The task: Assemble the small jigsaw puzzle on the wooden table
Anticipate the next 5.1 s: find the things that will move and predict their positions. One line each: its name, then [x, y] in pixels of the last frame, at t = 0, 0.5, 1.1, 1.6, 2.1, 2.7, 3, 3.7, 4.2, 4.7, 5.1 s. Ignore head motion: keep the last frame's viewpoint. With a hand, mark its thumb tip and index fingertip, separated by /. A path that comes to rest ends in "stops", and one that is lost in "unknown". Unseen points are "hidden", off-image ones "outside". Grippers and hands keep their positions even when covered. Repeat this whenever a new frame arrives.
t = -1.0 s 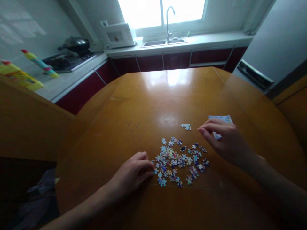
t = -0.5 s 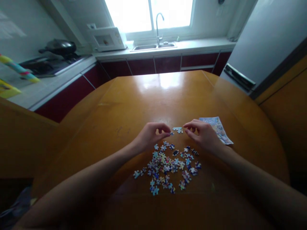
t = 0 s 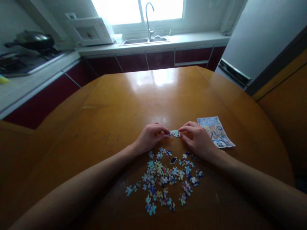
pale blue jigsaw piece: [172, 135] [174, 143] [175, 138] [156, 152] [134, 170] stops
light blue jigsaw piece: [130, 190] [130, 190] [130, 190] [130, 190] [130, 190] [130, 181] [131, 158] [138, 163] stops
left hand: [170, 137]/[170, 136] [173, 144]/[173, 137] [174, 143]/[175, 137] [155, 154]/[157, 152] [127, 183]/[123, 184] [130, 183]/[129, 189] [133, 163]/[132, 157] [146, 214]/[149, 220] [143, 176]/[151, 172] [145, 192]/[151, 184] [142, 178]/[144, 175]
right hand: [182, 134]/[179, 134] [178, 141]/[175, 142] [176, 141]/[176, 137] [181, 137]/[180, 140] [183, 138]/[181, 141] [188, 132]/[186, 135] [189, 129]/[187, 132] [185, 133]/[185, 137] [184, 135]/[183, 138] [169, 181]/[162, 172] [170, 173]/[165, 169]

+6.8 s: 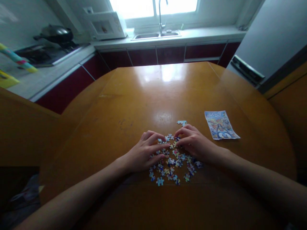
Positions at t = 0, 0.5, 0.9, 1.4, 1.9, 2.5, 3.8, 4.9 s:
blue patterned jigsaw piece: hidden hidden hidden [181, 138] [178, 124] stops
left hand: [163, 156]/[171, 147] [177, 192]/[183, 170] [175, 179]/[181, 165] [181, 149]/[183, 146] [177, 127]/[178, 129] [179, 126]/[180, 127] [171, 120]/[178, 123] [166, 112]/[171, 116]
right hand: [180, 145]/[176, 150] [185, 158]/[186, 157] [185, 159]/[184, 160] [182, 145]/[182, 141] [189, 125]/[187, 126] [188, 126]/[183, 126] [188, 125]/[183, 126] [186, 127]/[181, 123]

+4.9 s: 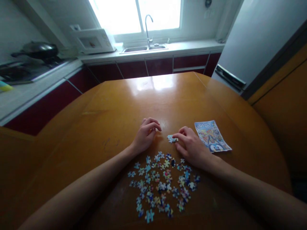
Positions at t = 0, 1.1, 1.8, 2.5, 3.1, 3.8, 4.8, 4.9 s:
left hand: [154, 128]/[160, 132] [154, 128]/[158, 133] [156, 129]/[159, 134] [156, 129]/[159, 133] [156, 129]/[159, 133] [155, 129]/[159, 133] [150, 138]/[154, 142] [150, 139]/[154, 143]
right hand: [177, 144]/[171, 139] [179, 139]/[176, 138] [176, 137]/[174, 135] [176, 138]/[174, 135] [176, 138]/[174, 134] [180, 136]/[174, 134] stops

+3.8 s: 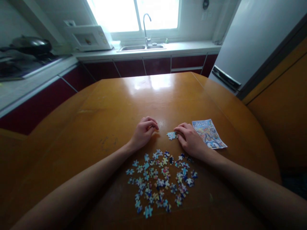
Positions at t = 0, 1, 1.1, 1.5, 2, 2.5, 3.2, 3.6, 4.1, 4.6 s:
left hand: [154, 127]/[158, 131] [149, 135]/[153, 139] [149, 136]/[153, 140] [149, 136]/[153, 140] [149, 136]/[152, 140] [150, 138]/[154, 142] [150, 139]/[155, 142] [151, 139]/[155, 142] [151, 138]/[155, 142] [141, 151]/[145, 152]
right hand: [179, 134]/[173, 132] [179, 135]/[174, 131] [179, 135]/[174, 132] [179, 134]/[175, 131] [179, 135]/[175, 132] [179, 135]/[175, 132] [179, 133]/[175, 132] [182, 133]/[177, 131] [182, 147]/[180, 150] [179, 144]/[178, 146]

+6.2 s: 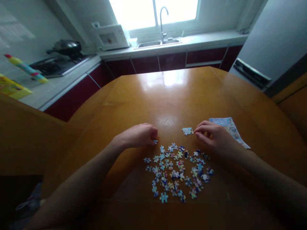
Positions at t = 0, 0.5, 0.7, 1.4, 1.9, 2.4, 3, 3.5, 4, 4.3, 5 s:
light blue jigsaw piece: [155, 142] [173, 129] [181, 128] stops
left hand: [152, 143]/[153, 141] [173, 130]/[171, 129] [181, 129]/[180, 129] [180, 130]/[182, 130] [179, 132]/[184, 133] [178, 130]/[182, 132] [177, 129]/[180, 130] [178, 129]/[181, 131] [177, 130]/[182, 131] [177, 130]/[183, 131] [175, 123]/[179, 124]
right hand: [197, 134]/[195, 138] [195, 130]/[192, 131] [194, 129]/[191, 130] [192, 132]/[186, 129] [191, 133]/[185, 131] [192, 133]/[185, 130] [192, 133]/[186, 130] [192, 133]/[185, 130] [192, 134]/[185, 131] [192, 133]/[186, 129] [189, 137]/[184, 132]

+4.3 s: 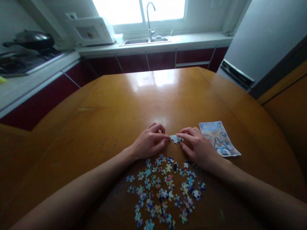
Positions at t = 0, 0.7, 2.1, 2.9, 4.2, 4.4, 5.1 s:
left hand: [166, 140]/[172, 140] [163, 132]/[168, 133] [161, 129]/[166, 132] [161, 130]/[166, 132] [158, 127]/[164, 130] [156, 133]/[160, 132] [126, 184]/[131, 178]
right hand: [183, 143]/[176, 137] [179, 147]/[174, 142] [181, 145]/[174, 140] [187, 139]/[179, 135] [188, 139]/[182, 137] [190, 137]/[184, 134] [190, 137]/[185, 134]

